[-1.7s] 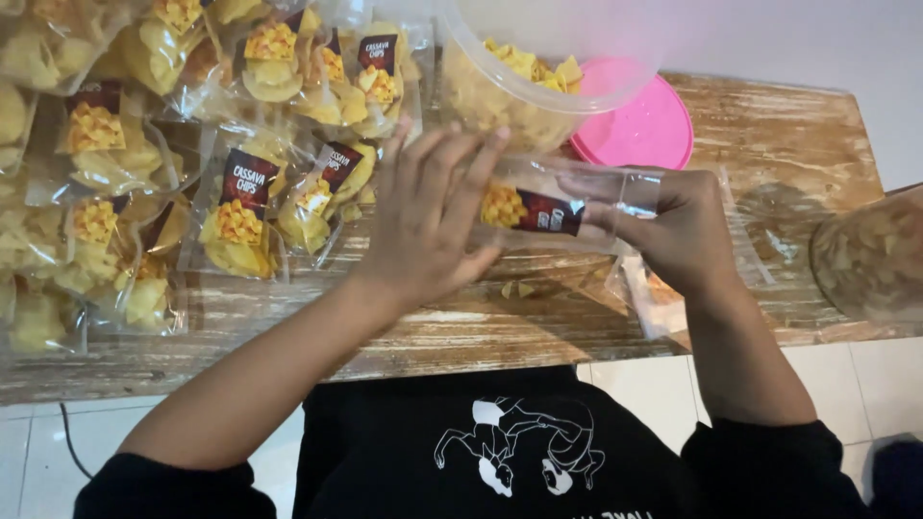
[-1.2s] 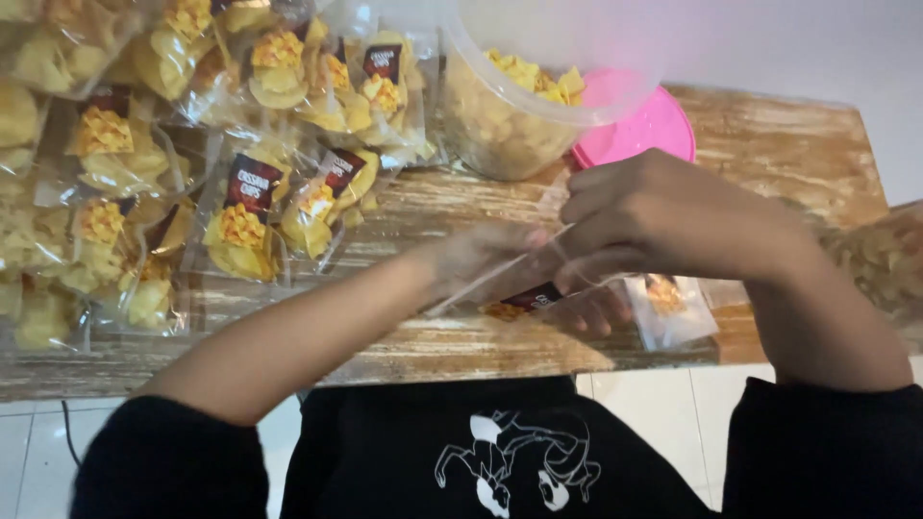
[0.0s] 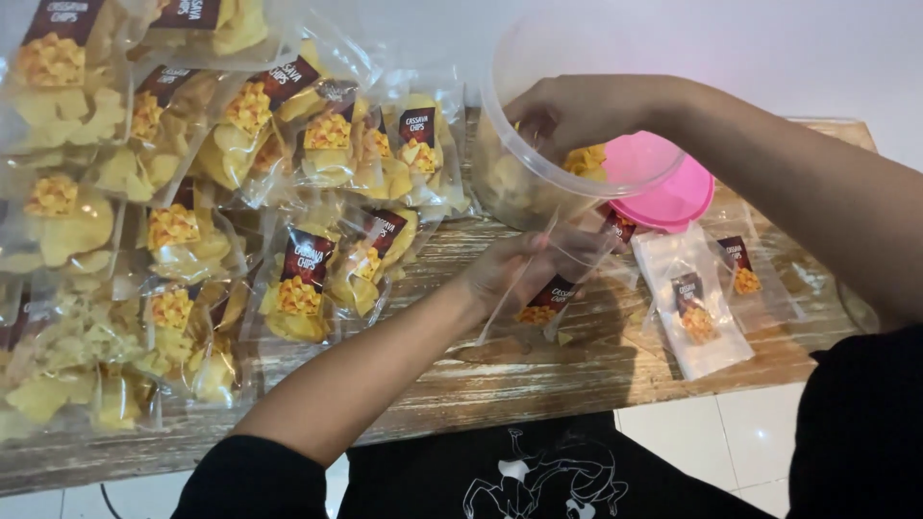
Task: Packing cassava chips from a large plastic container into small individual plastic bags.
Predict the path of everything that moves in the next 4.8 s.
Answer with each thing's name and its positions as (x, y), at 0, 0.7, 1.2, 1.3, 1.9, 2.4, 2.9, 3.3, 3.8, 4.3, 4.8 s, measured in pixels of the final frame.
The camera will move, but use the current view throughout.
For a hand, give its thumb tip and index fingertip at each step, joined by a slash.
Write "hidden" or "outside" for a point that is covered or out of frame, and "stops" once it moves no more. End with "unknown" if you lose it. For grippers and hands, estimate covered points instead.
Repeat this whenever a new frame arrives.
clear cassava chips pouch: (552, 280) (560, 282) (566, 293) (566, 291) (562, 295) (558, 289) (552, 271) (556, 269) (559, 280) stops
handful of cassava chips: hidden (569, 152) (685, 152) (673, 189) (607, 239) hidden hidden hidden hidden hidden hidden
handful of cassava chips: hidden hidden hidden hidden hidden hidden hidden hidden (609, 140) (640, 135) (657, 164)
left hand: (548, 238)/(603, 232) (550, 241)/(605, 234) (547, 257)/(614, 232) (548, 258)/(614, 235) (553, 257)/(630, 235) (546, 251)/(621, 251) (548, 230)/(592, 226) (545, 229)/(597, 227) (548, 240)/(606, 227) (549, 244)/(617, 242) (546, 248)/(616, 239)
right hand: (544, 177)/(495, 168) (565, 173)/(537, 163) (675, 177)/(662, 141) (664, 212)/(648, 180) (616, 259)/(586, 249) (569, 152)/(557, 140) (573, 203)/(562, 213) (588, 195)/(561, 202) (616, 149)/(591, 129) (640, 155)/(630, 138) (654, 187)/(629, 152)

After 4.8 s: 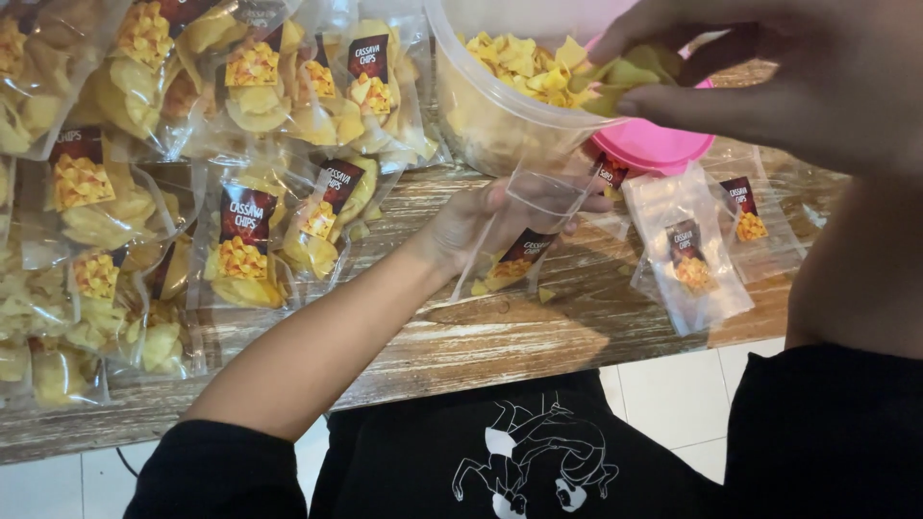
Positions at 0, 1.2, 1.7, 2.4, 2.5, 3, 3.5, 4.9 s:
left hand: (504, 194)/(592, 182) (500, 209)/(602, 185) (506, 171)/(577, 170) (502, 167)/(554, 166) (503, 168)/(542, 163) (503, 168)/(545, 169) (502, 168)/(548, 169) (504, 175)/(573, 178)
right hand: (627, 110)/(597, 65) (577, 191)/(540, 182) (533, 137)/(511, 99) (543, 141)/(532, 117) (543, 144)/(539, 133) (543, 150)/(550, 142) (545, 147)/(540, 146) (572, 59)/(559, 44)

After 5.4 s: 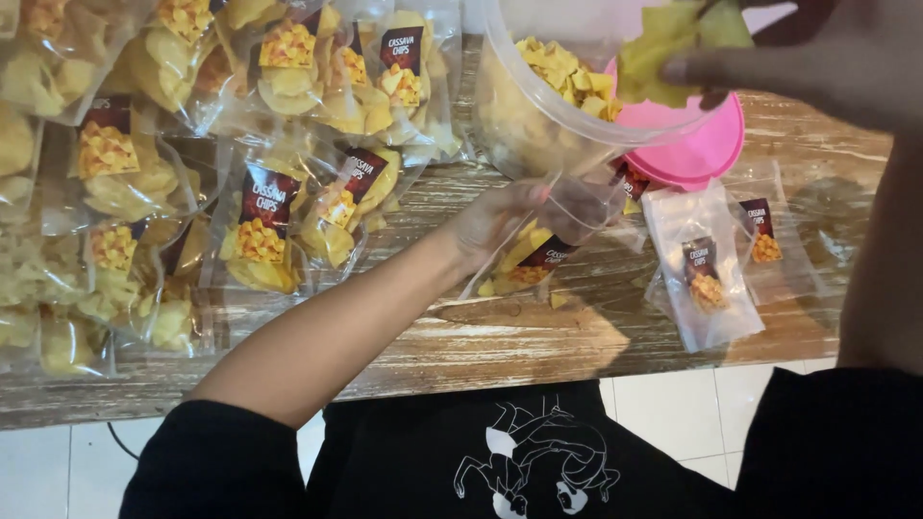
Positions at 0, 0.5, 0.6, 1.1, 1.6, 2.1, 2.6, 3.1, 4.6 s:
handful of cassava chips: (681, 50) (702, 48) (672, 41) (664, 31) (711, 61) (643, 174) (623, 189) (630, 175) hidden
left hand: (550, 189)/(606, 199) (555, 195)/(613, 212) (555, 195)/(620, 206) (554, 188)/(623, 199) (551, 194)/(617, 200) (552, 202)/(617, 218) (554, 207)/(630, 199) (554, 209)/(624, 227) (533, 202)/(623, 178)
right hand: (668, 72)/(686, 37) (687, 74)/(740, 79) (669, 54)/(727, 89) (666, 32)/(753, 66) (704, 65)/(724, 56) (642, 191)/(624, 165) (628, 208)/(609, 189) (630, 201)/(626, 183) (584, 35)/(621, 48)

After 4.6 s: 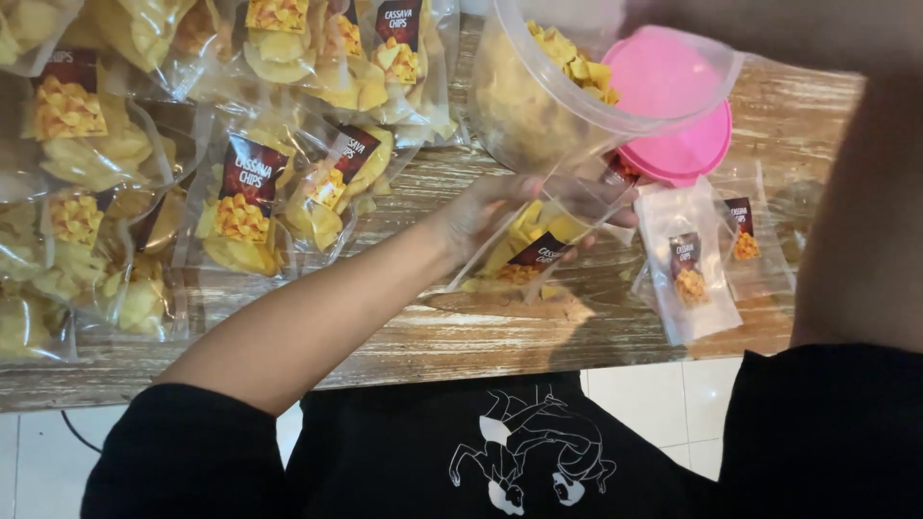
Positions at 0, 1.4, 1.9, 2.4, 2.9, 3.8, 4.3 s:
clear cassava chips pouch: (537, 238) (536, 245) (536, 243) (534, 255) stops
handful of cassava chips: hidden hidden hidden hidden (591, 54) (611, 128) (625, 180)
left hand: (542, 190)/(627, 171) (566, 174)/(637, 182) (564, 174)/(618, 182) (577, 188)/(635, 181) (572, 187)/(620, 207) (545, 199)/(642, 208) (538, 213)/(608, 222)
right hand: (598, 21)/(633, 37) (576, 115)/(556, 99) (583, 141)/(543, 96) (579, 135)/(569, 119) (604, 89)/(572, 52) unknown

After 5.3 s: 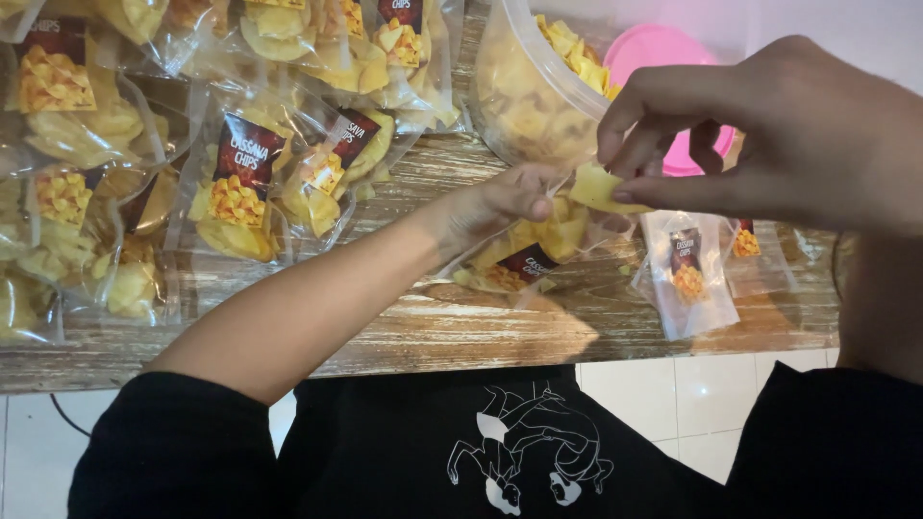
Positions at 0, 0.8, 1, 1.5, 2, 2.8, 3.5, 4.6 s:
clear cassava chips pouch: (526, 248) (543, 244) (551, 240) (560, 234) (568, 243) (561, 257) (554, 232) (562, 208)
handful of cassava chips: (606, 190) (676, 17) (726, 25) (573, 160) (593, 180) hidden hidden hidden
left hand: (549, 212)/(614, 193) (568, 218)/(636, 175) (576, 213)/(628, 170) (564, 205)/(627, 151) (570, 226)/(608, 197) (551, 215)/(615, 153) (565, 176)/(610, 113) (563, 169)/(568, 164)
right hand: (633, 196)/(620, 165) outside (729, 28)/outside (704, 74)/(714, 81) (628, 224)/(618, 179) (630, 266)/(598, 171) (604, 216)/(590, 108) (592, 160)/(604, 161)

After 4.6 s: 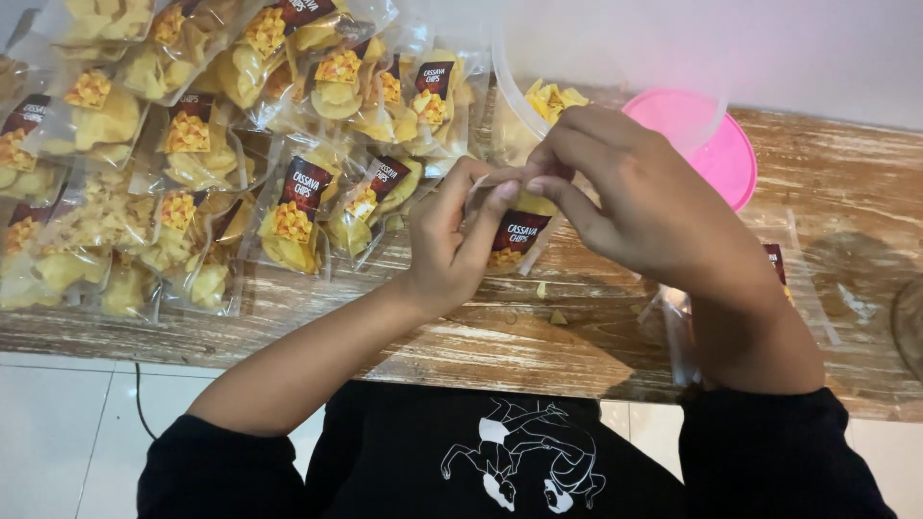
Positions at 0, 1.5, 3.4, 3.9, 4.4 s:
clear cassava chips pouch: (512, 223) (519, 197) hidden hidden (461, 94)
left hand: (507, 190)/(518, 188) (469, 162)/(481, 158) unknown
right hand: (533, 184)/(547, 187) (531, 160)/(532, 175) unknown

